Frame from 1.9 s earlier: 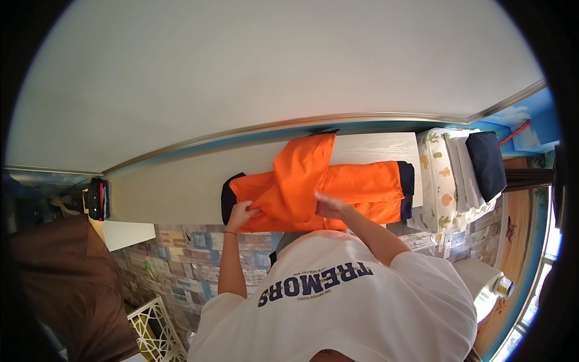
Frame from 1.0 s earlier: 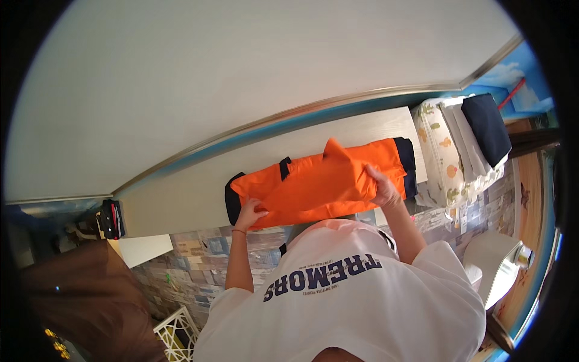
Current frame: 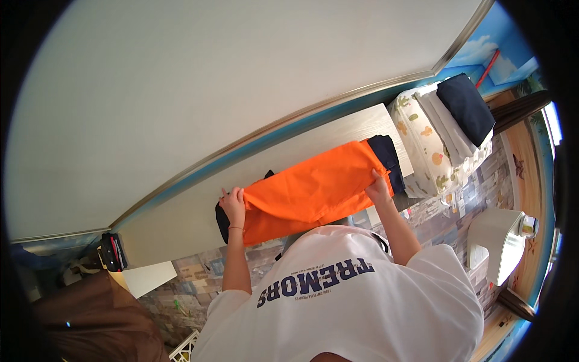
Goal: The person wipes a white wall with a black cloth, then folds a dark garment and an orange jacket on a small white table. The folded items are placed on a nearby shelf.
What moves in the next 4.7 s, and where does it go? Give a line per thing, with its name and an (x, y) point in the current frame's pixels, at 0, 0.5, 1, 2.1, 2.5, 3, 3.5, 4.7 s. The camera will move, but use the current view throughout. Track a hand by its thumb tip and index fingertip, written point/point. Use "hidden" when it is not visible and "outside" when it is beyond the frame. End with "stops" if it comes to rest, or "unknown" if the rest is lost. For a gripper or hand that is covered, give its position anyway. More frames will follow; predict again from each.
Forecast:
orange jacket with dark trim: (309, 191) (310, 193) (311, 195) (313, 189) (315, 193) (315, 193) (314, 195) (248, 200)
left hand: (242, 189)/(241, 192) (278, 185)/(271, 181) (272, 186)/(263, 187) (301, 206)/(299, 186) (310, 208)/(309, 188) (251, 208)/(239, 198) (284, 207)/(273, 193) (291, 227)/(279, 204)
right hand: (373, 168)/(366, 164) (373, 176)/(369, 172) (375, 173)/(370, 170) (386, 164)/(394, 158) (341, 178)/(344, 160) unknown

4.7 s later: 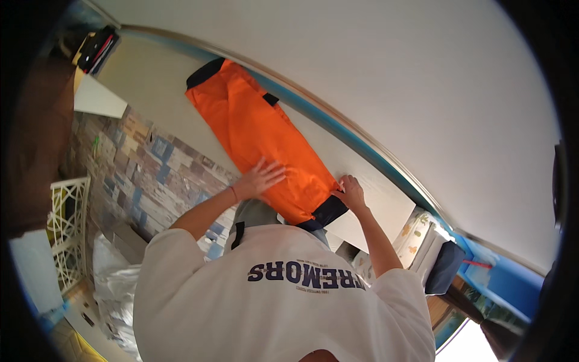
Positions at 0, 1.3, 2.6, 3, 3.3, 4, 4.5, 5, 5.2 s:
orange jacket with dark trim: (264, 141) (270, 148) (275, 141) (275, 141) (275, 141) (272, 145) (273, 143) (274, 143) (280, 147)
left hand: (268, 196)/(282, 172) (290, 202)/(306, 194) (282, 196)/(283, 201) (294, 215)/(287, 217) (293, 215)/(289, 213) (296, 185)/(288, 165) (267, 200)/(275, 184) (270, 196)/(282, 179) (277, 204)/(289, 187)
right hand: (333, 191)/(341, 182) (343, 189)/(324, 184) (316, 152)/(318, 146) (337, 170)/(337, 167) (338, 175)/(336, 172) (297, 179)/(288, 166) (335, 155)/(321, 151) (332, 167)/(312, 163) (337, 180)/(319, 173)

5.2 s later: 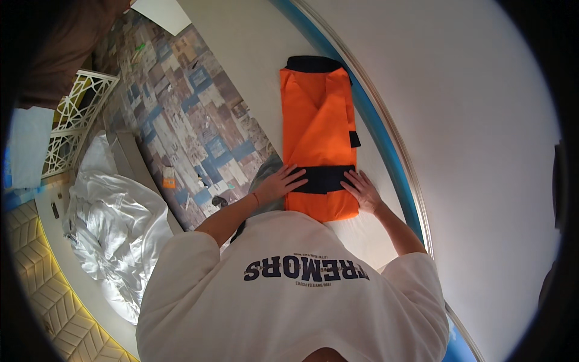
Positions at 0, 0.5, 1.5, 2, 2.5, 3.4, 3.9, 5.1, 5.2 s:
orange jacket with dark trim: (318, 138) (324, 132) (321, 144) (321, 133) (322, 171) (326, 176) (318, 168) (315, 162) (316, 163)
left hand: (287, 188)/(307, 179) (291, 154)/(289, 158) (294, 176)/(292, 169) (295, 176)/(300, 169) (324, 217)/(327, 206) (361, 213)/(360, 195) (328, 171)/(320, 156) (318, 159)/(307, 148) (320, 160)/(310, 148)
right hand: (353, 196)/(340, 182) (355, 167)/(355, 163) (344, 176)/(346, 167) (357, 163)/(358, 159) (387, 218)/(387, 216) (369, 222)/(382, 219) (348, 205)/(369, 198) (377, 194)/(384, 188) (374, 188)/(377, 184)

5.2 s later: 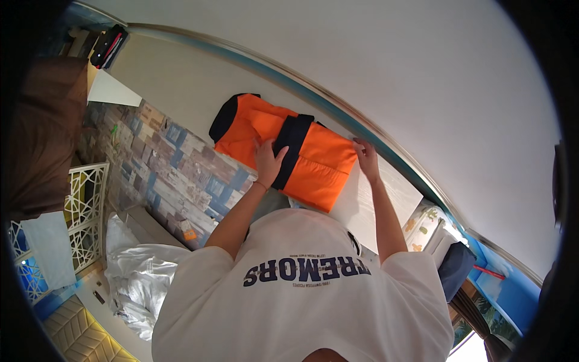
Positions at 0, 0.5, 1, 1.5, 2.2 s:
left hand: (286, 147)/(274, 142) (286, 146)/(275, 139) (267, 162)/(256, 154) (284, 179)/(288, 183) (280, 171)/(274, 176)
right hand: (353, 146)/(355, 141) (349, 153)/(356, 148) (334, 138)/(336, 128) (318, 132)/(324, 126) (326, 130)/(332, 129)

